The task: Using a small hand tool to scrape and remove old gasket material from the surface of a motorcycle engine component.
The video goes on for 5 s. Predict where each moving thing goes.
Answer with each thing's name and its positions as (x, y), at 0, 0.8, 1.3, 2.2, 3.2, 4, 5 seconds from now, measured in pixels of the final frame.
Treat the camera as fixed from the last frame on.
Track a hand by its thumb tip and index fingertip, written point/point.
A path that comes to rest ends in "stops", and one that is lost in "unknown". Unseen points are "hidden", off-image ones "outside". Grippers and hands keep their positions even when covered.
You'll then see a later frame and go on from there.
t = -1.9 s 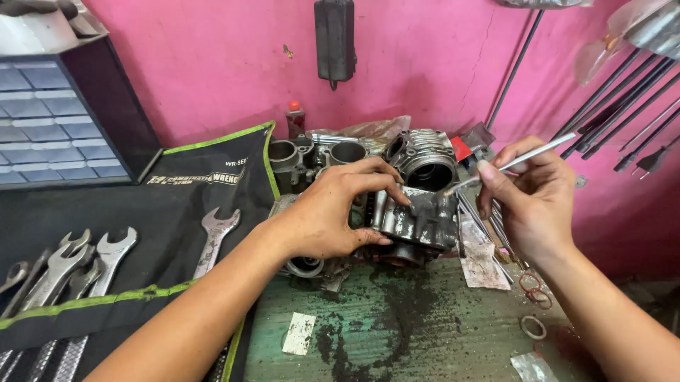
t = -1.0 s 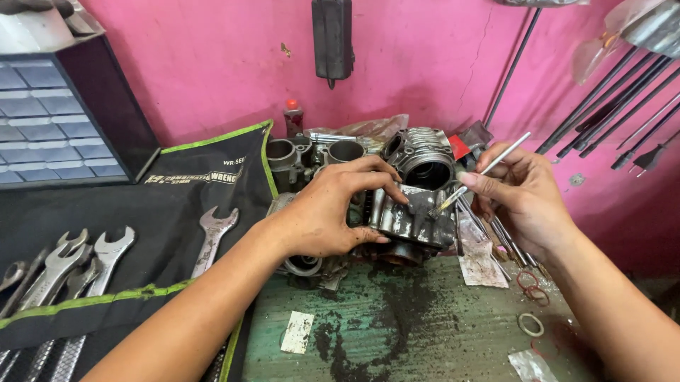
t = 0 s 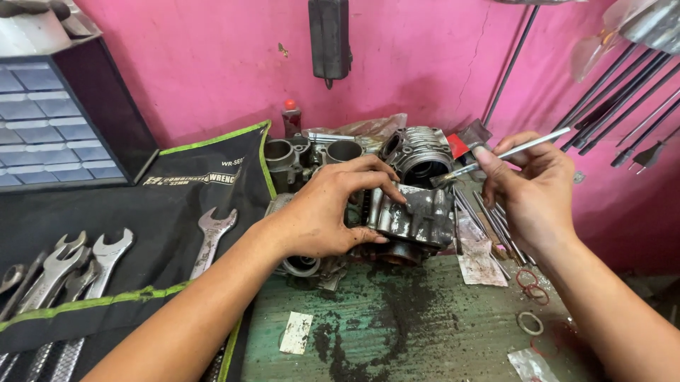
thin white-handled brush: (499, 156) (485, 166) (494, 165) (486, 165) (498, 160) (497, 160) (473, 176)
left hand: (386, 245)/(400, 204) (386, 246)/(400, 205) (385, 246)/(400, 205) (385, 246)/(400, 206) (386, 247)/(400, 206) (385, 248)/(402, 206) (385, 248)/(398, 178)
right hand: (478, 155)/(497, 158) (462, 175)/(478, 173) (473, 171)/(486, 166) (463, 175)/(481, 169) (469, 165)/(492, 162) (470, 165)/(493, 163) (444, 183)/(464, 181)

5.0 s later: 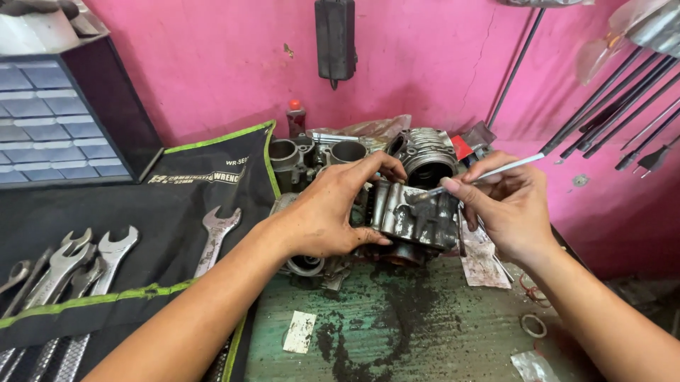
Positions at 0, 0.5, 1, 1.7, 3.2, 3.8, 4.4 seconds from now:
thin white-handled brush: (478, 177) (496, 179) (480, 178) (472, 178) (487, 173) (491, 166) (490, 172)
right hand: (449, 184)/(469, 182) (453, 178)/(464, 187) (458, 183)/(469, 184) (448, 181)/(462, 180) (458, 175)/(475, 177) (467, 171)/(491, 165) (465, 184)/(481, 174)

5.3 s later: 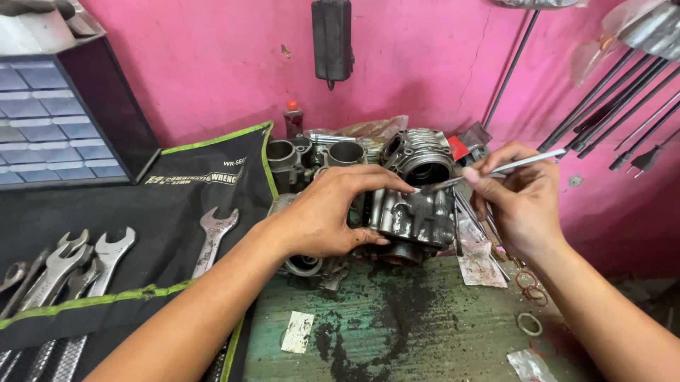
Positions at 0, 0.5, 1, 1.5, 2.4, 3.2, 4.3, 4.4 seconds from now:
thin white-handled brush: (493, 171) (500, 179) (513, 175) (485, 189) (495, 192) (495, 191) (501, 176) (503, 174)
left hand: (388, 249)/(411, 192) (390, 241)/(408, 201) (387, 231)/(409, 190) stops
right hand: (467, 175)/(486, 176) (470, 190)/(488, 188) (471, 180)/(489, 178) (456, 204)/(469, 202) (467, 205)/(483, 210) (466, 201)/(482, 211) (456, 185)/(483, 189) (461, 184)/(487, 188)

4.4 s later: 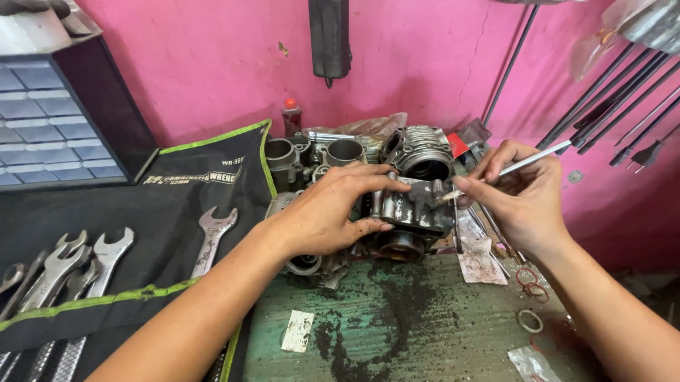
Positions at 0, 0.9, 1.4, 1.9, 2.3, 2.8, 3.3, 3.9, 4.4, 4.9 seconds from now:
thin white-handled brush: (503, 172) (503, 185) (504, 185) (508, 185) (509, 182) (513, 187) (513, 191) (507, 188) (514, 182) (515, 193)
right hand: (460, 182)/(487, 186) (460, 202)/(490, 209) (464, 201)/(487, 206) (465, 202)/(487, 206) (465, 198)/(489, 205) (463, 202)/(492, 212) (462, 207)/(496, 219) (455, 201)/(486, 213) (462, 193)/(502, 196) (463, 212)/(498, 218)

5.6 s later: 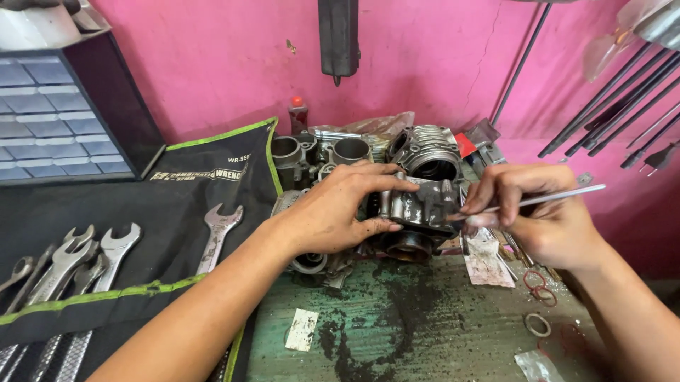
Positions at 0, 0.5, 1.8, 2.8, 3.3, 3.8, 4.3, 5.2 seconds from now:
thin white-handled brush: (526, 203) (519, 205) (504, 183) (524, 186) (525, 195) stops
right hand: (472, 221)/(515, 228) (465, 224)/(508, 235) (466, 199)/(502, 191) (481, 204)/(506, 206) (488, 204)/(515, 222) (482, 202)/(518, 226) (488, 201)/(507, 227) (490, 207)/(525, 235)

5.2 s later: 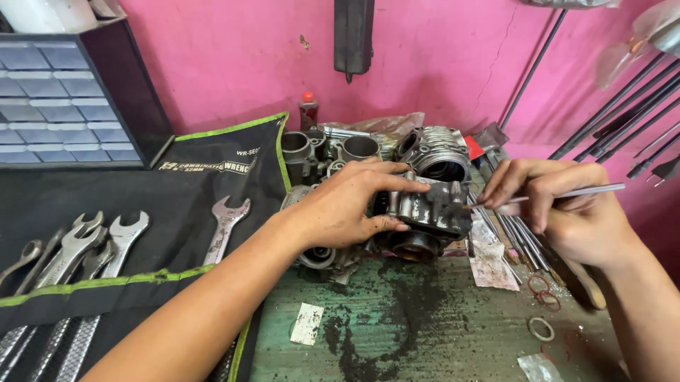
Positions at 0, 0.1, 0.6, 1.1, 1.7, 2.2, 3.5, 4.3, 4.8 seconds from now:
thin white-handled brush: (542, 197) (536, 202) (538, 203) (531, 214) (532, 205) (519, 216) (528, 197) (529, 195) (532, 202)
right hand: (502, 209)/(536, 237) (497, 216)/(527, 244) (495, 216)/(530, 246) (506, 227)/(530, 258) (489, 222)/(523, 247) (487, 227)/(511, 257) (479, 212)/(514, 215) (481, 210)/(516, 210) (477, 206)/(520, 211)

